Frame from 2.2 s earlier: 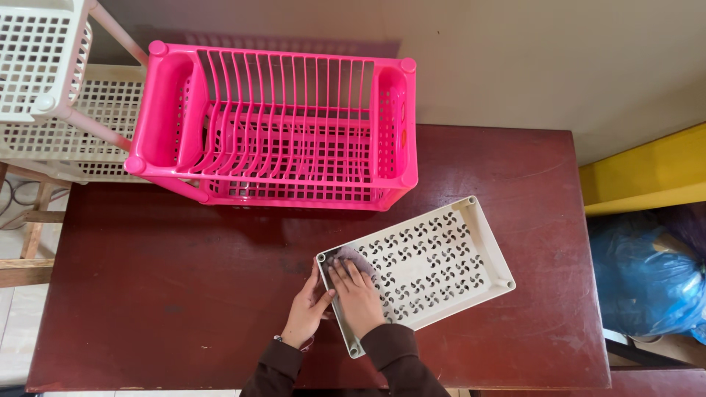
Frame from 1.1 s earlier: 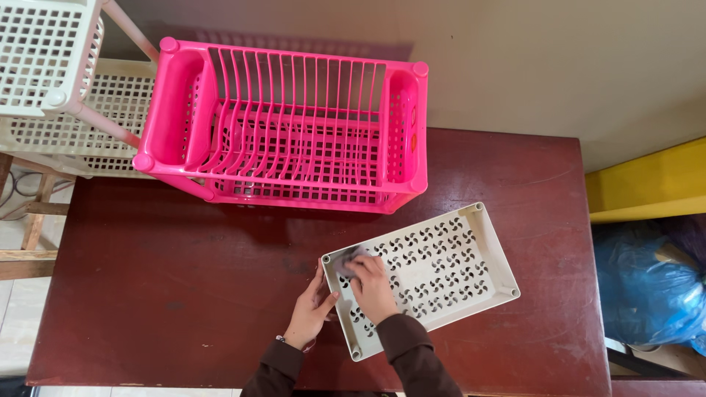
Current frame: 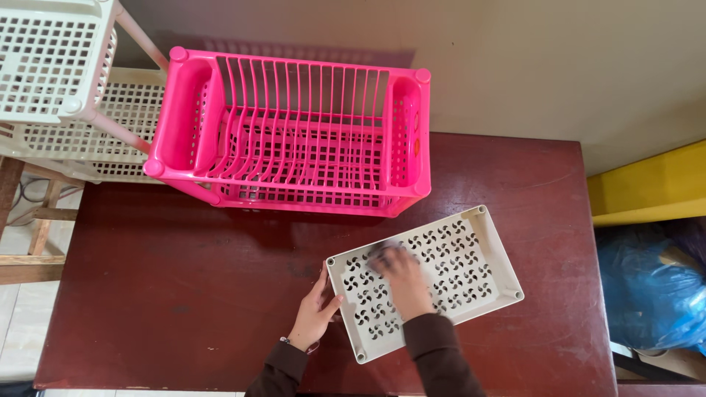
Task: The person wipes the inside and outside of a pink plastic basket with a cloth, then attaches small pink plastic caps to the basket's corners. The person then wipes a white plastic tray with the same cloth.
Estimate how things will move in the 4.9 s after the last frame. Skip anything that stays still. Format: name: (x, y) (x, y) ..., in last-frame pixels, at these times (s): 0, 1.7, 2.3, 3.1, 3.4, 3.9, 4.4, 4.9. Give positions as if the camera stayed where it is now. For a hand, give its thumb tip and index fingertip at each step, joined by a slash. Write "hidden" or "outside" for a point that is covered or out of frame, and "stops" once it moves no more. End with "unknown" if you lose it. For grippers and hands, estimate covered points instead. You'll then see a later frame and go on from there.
grey-purple cloth: (385, 255) (445, 258) (363, 310) (371, 308) (484, 264) (366, 295) (410, 262) (474, 239)
right hand: (398, 280)/(378, 259) (455, 276)/(451, 255) (367, 339)/(357, 320) (383, 329)/(372, 315) (476, 285)/(472, 269) (379, 316)/(367, 303) (411, 286)/(402, 270) (465, 266)/(464, 246)

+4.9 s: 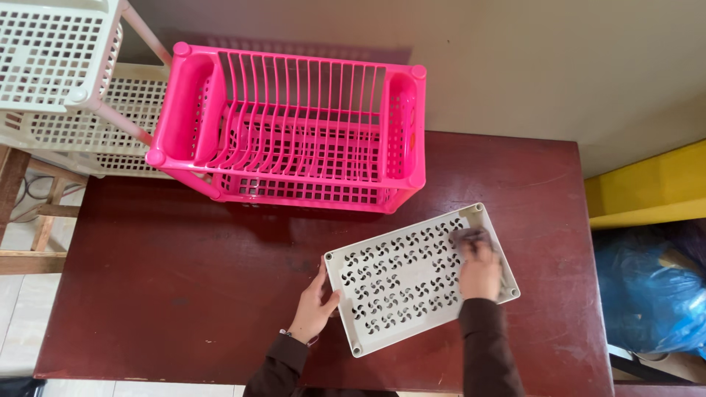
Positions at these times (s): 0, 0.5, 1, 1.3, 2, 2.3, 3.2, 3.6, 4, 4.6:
grey-purple cloth: (470, 239) (361, 263) (398, 246) (366, 258) (347, 268) (432, 234) (444, 254) (400, 280) (418, 282) (363, 307)
right hand: (461, 266)/(460, 246) (361, 286)/(352, 266) (391, 268)/(393, 251) (367, 278)/(361, 257) (348, 288)/(347, 271) (433, 255)/(434, 238) (443, 284)/(443, 263) (398, 308)/(391, 282) (431, 308)/(413, 286) (372, 333)/(359, 307)

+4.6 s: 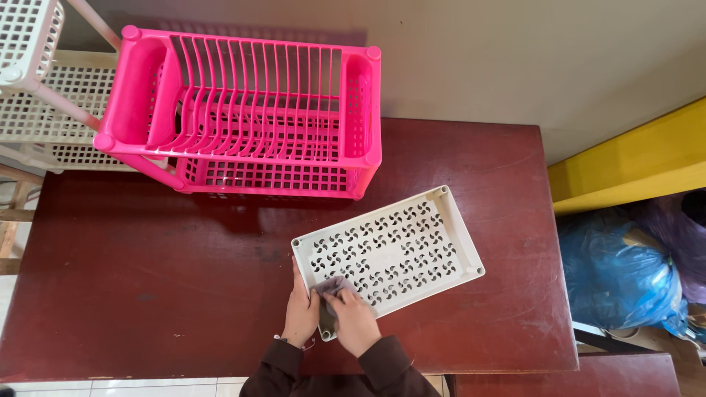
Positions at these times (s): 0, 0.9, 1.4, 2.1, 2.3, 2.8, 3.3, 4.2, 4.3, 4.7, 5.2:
grey-purple cloth: (334, 292) (335, 293) (415, 258) (438, 252) (394, 262) (416, 259) (351, 283) (337, 282) (358, 268) (437, 238) (389, 243)
right hand: (344, 317)/(330, 292) (342, 321)/(331, 300) (409, 280)/(410, 262) (437, 273)/(434, 252) (396, 285)/(389, 265) (418, 280)/(413, 265) (362, 307)/(349, 287) (344, 298)/(340, 284) (367, 285)/(366, 275) (424, 258)/(428, 241) (392, 262)/(391, 248)

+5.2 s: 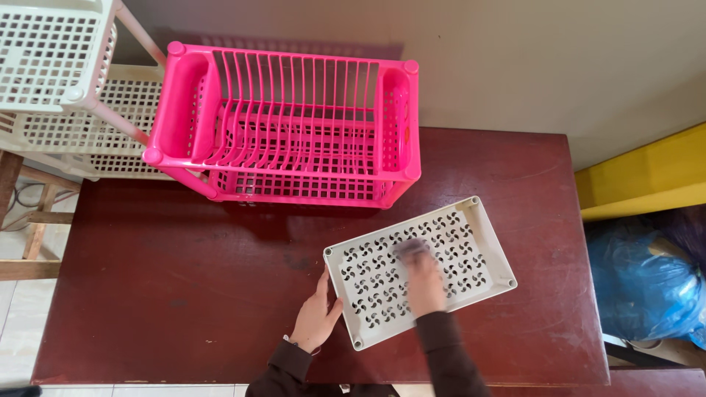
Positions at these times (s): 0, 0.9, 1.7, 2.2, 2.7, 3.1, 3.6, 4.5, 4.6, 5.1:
grey-purple cloth: (411, 251) (429, 226) (468, 229) (430, 263) (493, 258) (517, 266) (392, 323) (431, 287) (518, 253) (392, 309)
white plastic tray with pinwheel holes: (419, 270) (417, 270) (417, 270) (413, 270) (412, 269) (423, 278) (462, 299) (443, 289) (446, 290) (440, 287)
left hand: (341, 302)/(323, 265) (340, 300)/(322, 263) (338, 299)/(315, 264) (332, 302)/(332, 268) (364, 354)/(360, 334) (374, 354)/(366, 354) (342, 307)/(360, 319) (332, 300)/(359, 306) (333, 300)/(359, 307) (326, 297)/(359, 304)
right hand: (414, 271)/(413, 257) (431, 245)/(427, 227) (460, 252)/(459, 230) (438, 290)/(428, 267) (499, 268)/(497, 250) (509, 281)/(518, 267) (403, 356)/(392, 335) (434, 315)/(425, 289) (496, 276)/(496, 255) (397, 337)/(385, 311)

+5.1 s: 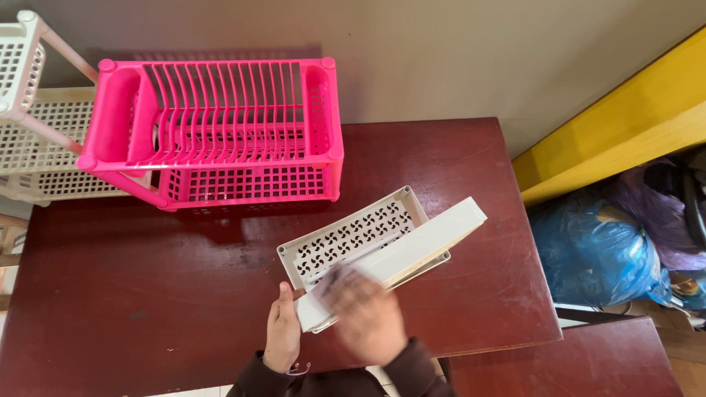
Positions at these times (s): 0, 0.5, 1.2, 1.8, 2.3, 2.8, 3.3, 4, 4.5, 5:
grey-purple cloth: (342, 287) (357, 272) (427, 228) (413, 234) (341, 277) (324, 299) (418, 248) (438, 239) (355, 280) (341, 287)
white plastic tray with pinwheel holes: (393, 266) (394, 262) (359, 270) (354, 260) stops
left hand: (283, 286)/(317, 291) (285, 282)/(317, 287) (260, 259)/(288, 266) (256, 257)/(270, 257) (276, 264)/(264, 250) stops
right hand: (348, 313)/(334, 289) (357, 301)/(344, 280) (415, 243)/(424, 226) (400, 251)/(409, 231) (337, 300)/(338, 274) (345, 318)/(338, 296) (415, 273)/(413, 250) (432, 254)/(435, 239) (368, 307)/(359, 287) (340, 316)/(337, 294)

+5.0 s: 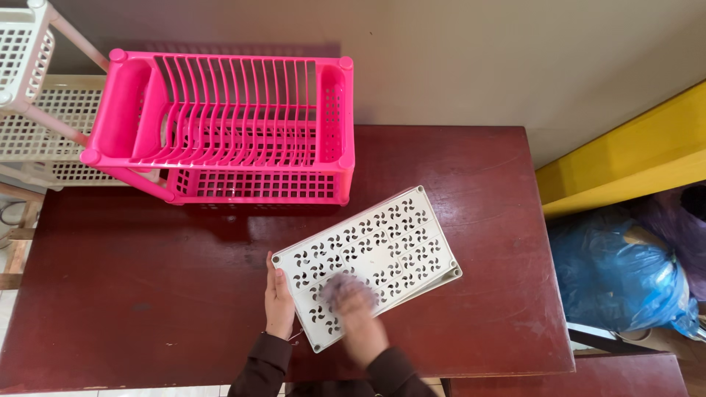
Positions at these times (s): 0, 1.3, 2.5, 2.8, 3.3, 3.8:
grey-purple cloth: (345, 292) (412, 238) (372, 257) (437, 232) (367, 259) (345, 286)
right hand: (343, 322)/(341, 298) (408, 265)/(411, 242) (381, 284)/(377, 264) (426, 254)/(430, 238) (382, 285)/(372, 264) (360, 298)/(356, 287)

